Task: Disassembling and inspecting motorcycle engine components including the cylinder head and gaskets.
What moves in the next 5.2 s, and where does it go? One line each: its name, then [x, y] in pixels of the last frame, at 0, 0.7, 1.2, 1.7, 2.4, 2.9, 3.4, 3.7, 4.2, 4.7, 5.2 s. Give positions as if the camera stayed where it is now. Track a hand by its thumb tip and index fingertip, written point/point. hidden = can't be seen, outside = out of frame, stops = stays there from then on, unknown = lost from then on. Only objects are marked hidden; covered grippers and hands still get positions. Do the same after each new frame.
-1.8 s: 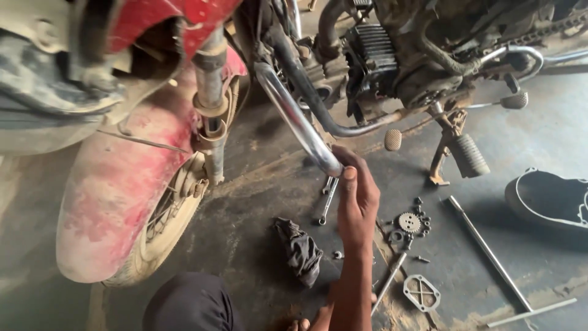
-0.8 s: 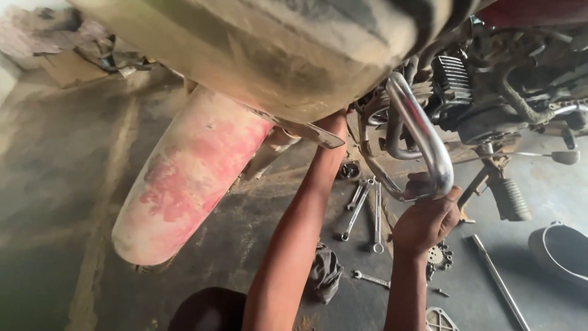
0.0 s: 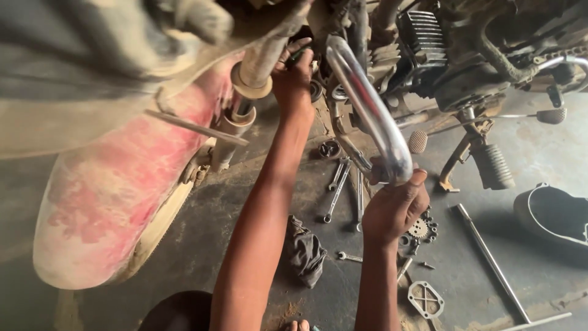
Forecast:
small green-handled screwdriver: [295, 55] [300, 34] [303, 30] [296, 45] [301, 38] [303, 27] [297, 45] [294, 43] [293, 62] [294, 53] [298, 53]
left hand: [311, 51]/[306, 47] [316, 32]/[309, 32] [312, 31]/[301, 24] [311, 43]/[304, 34] [315, 41]/[312, 31] [316, 26]/[299, 17] [313, 39]/[310, 30] [308, 41]/[304, 37] [304, 57]/[303, 52] [304, 54]/[307, 50] [310, 57]/[308, 49]
right hand: [425, 181]/[390, 162] [424, 180]/[386, 161] [426, 180]/[386, 165] [419, 183]/[387, 165] [418, 181]/[388, 163] [420, 176]/[385, 158] [420, 175]/[385, 157] [419, 174]/[382, 158] [418, 172]/[388, 153] stops

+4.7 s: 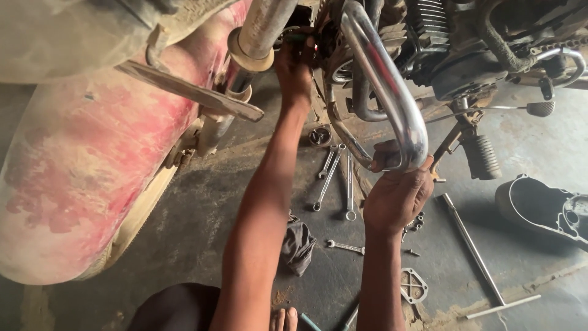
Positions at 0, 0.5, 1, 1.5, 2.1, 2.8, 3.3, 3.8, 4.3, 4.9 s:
finned metal cylinder head: [380, 46] [380, 46] [380, 46] [380, 46] [380, 46] [380, 46] [380, 46] [380, 46] [386, 47] [395, 37]
small green-handled screwdriver: [297, 38] [298, 38] [295, 39] [309, 26] [321, 14] hidden hidden [305, 208] [336, 213] [435, 227]
left hand: [308, 39]/[310, 36] [313, 43]/[311, 36] [310, 43]/[306, 39] [321, 30]/[319, 18] [321, 22]/[322, 20] [303, 28]/[322, 37] [299, 34]/[297, 31] [309, 199]/[295, 201] [352, 29]/[353, 27] [385, 29]/[359, 26]
right hand: [429, 168]/[400, 144] [429, 173]/[401, 146] [428, 173]/[398, 151] [427, 166]/[393, 150] [429, 170]/[395, 157] [432, 170]/[396, 150] [431, 164]/[391, 148] [424, 157]/[387, 147] [439, 155]/[395, 145] [452, 157]/[399, 151]

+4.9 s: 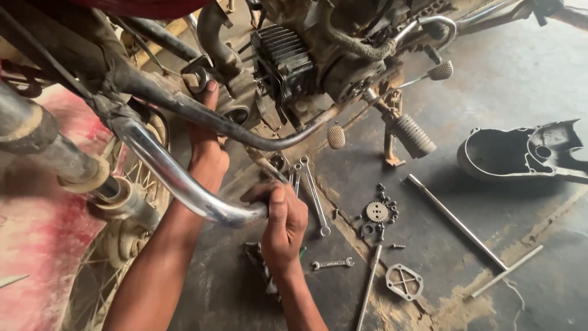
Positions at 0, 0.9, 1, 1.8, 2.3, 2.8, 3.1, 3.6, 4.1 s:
finned metal cylinder head: [225, 94] [223, 99] [221, 96] [190, 119] [183, 142] [214, 211] [245, 254] [268, 250] [275, 247]
left hand: [214, 92]/[206, 93] [211, 89]/[210, 91] [211, 91]/[208, 90] [177, 117]/[184, 115] [169, 136]/[160, 124] [200, 225]/[205, 217] [226, 245]/[228, 243] [260, 252]/[255, 236] [264, 249]/[246, 262]
right hand: [278, 192]/[249, 201] [274, 193]/[244, 203] [274, 192]/[244, 203] [277, 196]/[247, 204] [283, 201]/[251, 209] [308, 198]/[290, 193] [295, 217]/[287, 214] [284, 253]/[278, 230] [284, 258]/[281, 228]

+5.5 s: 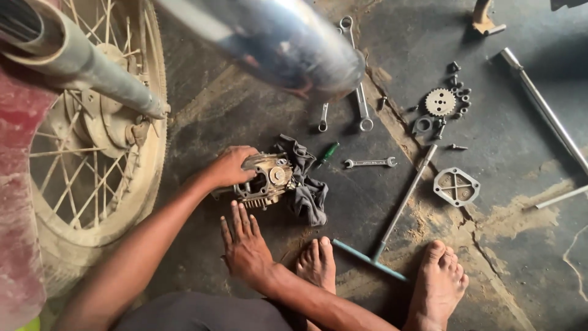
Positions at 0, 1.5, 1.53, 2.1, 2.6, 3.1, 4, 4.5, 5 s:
finned metal cylinder head: [263, 180] [271, 184] [271, 184] [268, 179] [268, 176] [265, 176] [296, 188] [287, 181] [279, 178]
small green-handled screwdriver: [328, 154] [278, 162] [279, 162] [278, 166] [298, 148] [315, 154] [357, 112] [347, 117] [320, 137]
left hand: [255, 174]/[258, 157] [278, 162]/[276, 158] [278, 163]/[276, 158] [269, 164]/[268, 158] [242, 159]/[252, 165] [250, 168]/[256, 155] [278, 171]/[291, 169] [277, 169]/[284, 166] [269, 159]/[275, 161]
right hand: [224, 258]/[226, 215] [289, 188]/[277, 176] [288, 188]/[277, 175] [282, 194]/[274, 181] [299, 173]/[296, 163] [316, 172]/[315, 166] [355, 123]/[353, 124] [346, 130]/[344, 132] [314, 154]/[313, 146]

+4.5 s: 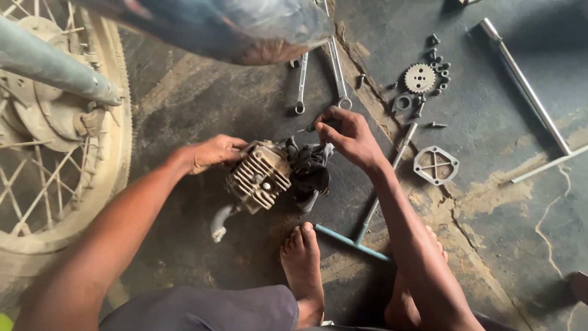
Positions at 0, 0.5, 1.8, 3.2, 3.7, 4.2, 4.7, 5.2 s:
finned metal cylinder head: [258, 177] [247, 177] [245, 185] [281, 182] [282, 182] [275, 183] [270, 184] [282, 189]
small green-handled screwdriver: [311, 129] [278, 147] [274, 146] [307, 149] [308, 148] [303, 149] [298, 151] [271, 172]
left hand: [246, 166]/[254, 160] [237, 155]/[245, 154] [230, 157]/[235, 165] [283, 170]/[270, 155] [285, 171]/[271, 154] [272, 177]/[259, 162] [265, 176]/[250, 156] [271, 156]/[270, 150]
right hand: [316, 127]/[314, 128] [282, 154]/[281, 144] [287, 153]/[274, 148] [321, 152]/[316, 136] [322, 153]/[316, 134] [319, 153]/[313, 135] [313, 153]/[308, 139] [264, 180]/[259, 174]

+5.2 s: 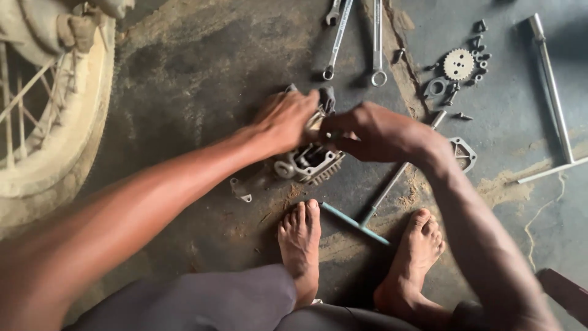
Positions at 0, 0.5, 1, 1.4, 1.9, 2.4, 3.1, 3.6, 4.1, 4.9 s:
small green-handled screwdriver: [329, 135] [309, 147] [311, 153] hidden hidden hidden hidden hidden hidden hidden
left hand: [302, 116]/[303, 110] [320, 141]/[305, 119] [317, 131]/[309, 118] [318, 149]/[302, 123] [319, 148]/[303, 120] [312, 153]/[292, 122] [315, 147]/[299, 123] [311, 143]/[297, 129] [305, 145]/[289, 118] [311, 138]/[304, 112]
right hand: [322, 143]/[310, 135] [322, 165]/[308, 165] [321, 170]/[324, 176] [328, 185]/[311, 176] [327, 161]/[319, 172] [325, 183]/[320, 179] [327, 184]/[323, 176] [323, 184]/[324, 184] [344, 195]/[328, 175] [335, 189]/[332, 183]

